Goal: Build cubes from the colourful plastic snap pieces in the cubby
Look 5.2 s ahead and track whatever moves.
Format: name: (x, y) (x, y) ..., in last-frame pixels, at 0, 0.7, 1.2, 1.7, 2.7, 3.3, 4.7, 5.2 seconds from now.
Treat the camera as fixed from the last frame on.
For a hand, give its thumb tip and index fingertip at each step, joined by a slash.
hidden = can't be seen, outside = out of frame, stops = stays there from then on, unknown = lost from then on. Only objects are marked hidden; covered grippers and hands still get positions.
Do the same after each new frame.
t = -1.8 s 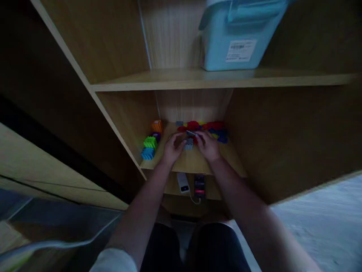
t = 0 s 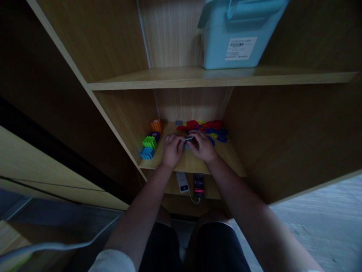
grey snap piece: hidden hidden hidden hidden hidden hidden (196, 130) (187, 138)
right hand: (189, 142)/(188, 138) (191, 141)/(192, 139) (191, 144)/(192, 141) (191, 144)/(191, 142) (196, 139)/(195, 138) (196, 138)/(197, 136) (200, 134)/(197, 131) (192, 141)/(187, 140)

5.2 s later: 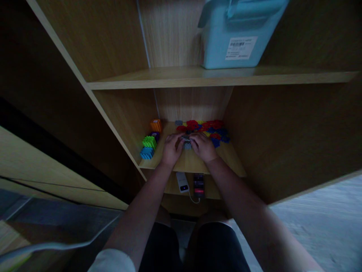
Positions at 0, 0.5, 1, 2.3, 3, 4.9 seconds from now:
left hand: (183, 141)/(185, 135) (185, 142)/(185, 140) (186, 142)/(185, 139) (177, 141)/(180, 135) (178, 140)/(181, 139) (179, 123)/(179, 122)
right hand: (192, 141)/(187, 140) (190, 142)/(187, 140) (190, 142)/(188, 142) (191, 141)/(192, 138) (190, 143)/(192, 140) (204, 129)/(201, 135)

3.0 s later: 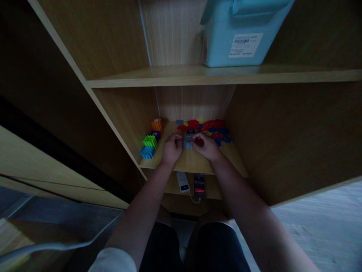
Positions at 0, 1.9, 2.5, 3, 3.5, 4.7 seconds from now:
grey snap piece with white print: hidden hidden hidden (184, 114) (200, 126) (199, 130)
left hand: (179, 140)/(182, 139) (180, 122)/(180, 121) (181, 121)/(183, 118) (182, 117)/(181, 115) (198, 127)/(197, 126) unknown
right hand: (191, 143)/(193, 139) (206, 129)/(203, 135) (206, 129)/(202, 134) (205, 128)/(203, 130) (203, 130)/(207, 123) (203, 131)/(205, 131)

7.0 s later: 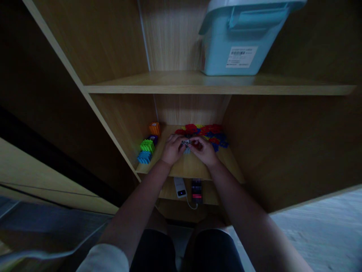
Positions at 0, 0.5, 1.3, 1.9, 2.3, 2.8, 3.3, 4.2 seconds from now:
grey snap piece: hidden hidden hidden hidden hidden (174, 136) (188, 139) (189, 141)
left hand: (185, 145)/(188, 141) (173, 143)/(178, 139) (175, 143)/(176, 140) unknown
right hand: (189, 145)/(190, 142) (189, 147)/(191, 143) (189, 147)/(191, 144) (190, 146)/(191, 145) (191, 145)/(192, 145) (192, 144)/(193, 145) (194, 142)/(192, 133) (194, 142)/(192, 137)

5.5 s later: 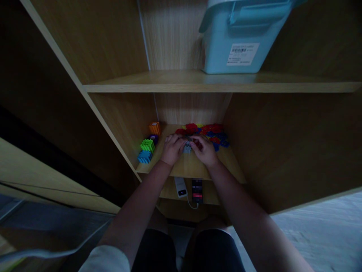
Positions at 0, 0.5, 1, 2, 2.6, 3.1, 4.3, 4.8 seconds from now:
grey snap-piece cube: (187, 148) (186, 147) (187, 145) (187, 145) (187, 144) (187, 146) (165, 137) (164, 132)
left hand: (185, 143)/(187, 141) (178, 145)/(181, 135) (184, 149)/(184, 138) (184, 149)/(184, 138) (183, 148)/(183, 138) (178, 142)/(179, 145) (179, 167)/(179, 171) (179, 168)/(179, 171)
right hand: (191, 143)/(190, 139) (190, 145)/(191, 142) (190, 147)/(191, 143) (190, 148)/(191, 142) (188, 150)/(191, 140) (187, 153)/(191, 139) (166, 142)/(171, 131) (165, 137)/(171, 127)

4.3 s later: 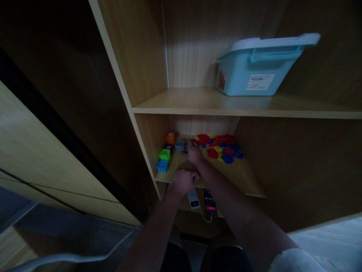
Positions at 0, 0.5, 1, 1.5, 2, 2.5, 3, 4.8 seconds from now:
red snap piece: hidden hidden hidden (194, 141) (194, 141) (195, 142) (193, 145) (194, 154)
red snap piece: (213, 153) (213, 153) (213, 153) (213, 153) (213, 153) (213, 151) (208, 153) (205, 158)
left hand: (196, 177)/(195, 181) (196, 177)/(196, 181) (196, 175)/(195, 180) (196, 174)/(194, 178) (200, 162)/(195, 155) (201, 151)/(198, 143) (198, 152)/(198, 147) (194, 158)/(194, 156)
right hand: (181, 151)/(186, 140) (179, 147)/(185, 137) (181, 146)/(186, 138) (203, 151)/(206, 145) (212, 155)/(219, 151) (212, 155)/(215, 151) (208, 157)/(208, 153) (207, 160)/(208, 161)

